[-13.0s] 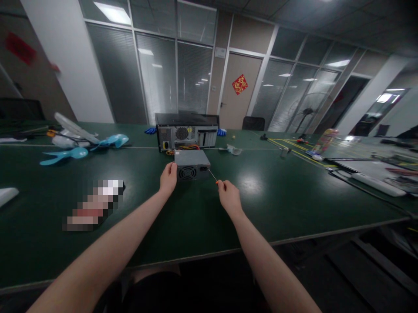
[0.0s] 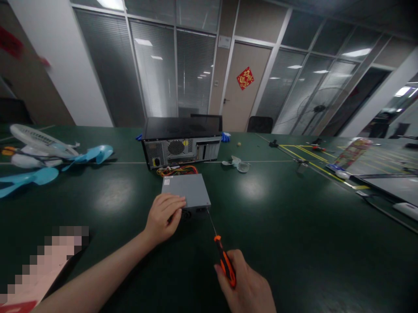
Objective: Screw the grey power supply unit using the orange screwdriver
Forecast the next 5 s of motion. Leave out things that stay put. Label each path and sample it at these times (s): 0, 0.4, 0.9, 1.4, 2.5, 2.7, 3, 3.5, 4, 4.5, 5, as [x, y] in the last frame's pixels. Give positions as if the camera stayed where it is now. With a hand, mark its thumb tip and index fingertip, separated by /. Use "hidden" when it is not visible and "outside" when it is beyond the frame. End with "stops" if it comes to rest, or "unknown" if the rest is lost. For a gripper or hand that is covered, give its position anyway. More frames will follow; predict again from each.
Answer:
orange and black screwdriver: [221, 249] [218, 252] [219, 250] [221, 248] [221, 244] [223, 238] [226, 226] [219, 222] [223, 220] [222, 221] [224, 218]
left hand: [178, 212]/[186, 205] [179, 211]/[187, 205] [178, 211]/[187, 204] [178, 211]/[187, 204] [178, 212]/[186, 205] [177, 213]/[185, 206] [165, 208]/[173, 199] [161, 213]/[170, 204] [163, 215]/[171, 205] [164, 215]/[171, 205] [162, 211]/[162, 196]
right hand: [220, 268]/[225, 263] [221, 255]/[214, 261] [225, 249]/[214, 259] [226, 247]/[219, 257] [230, 245]/[215, 254] [227, 246]/[217, 259] [226, 249]/[228, 254] [220, 263]/[219, 254] [228, 260]/[229, 250] [226, 261]/[226, 249] [235, 254]/[236, 246]

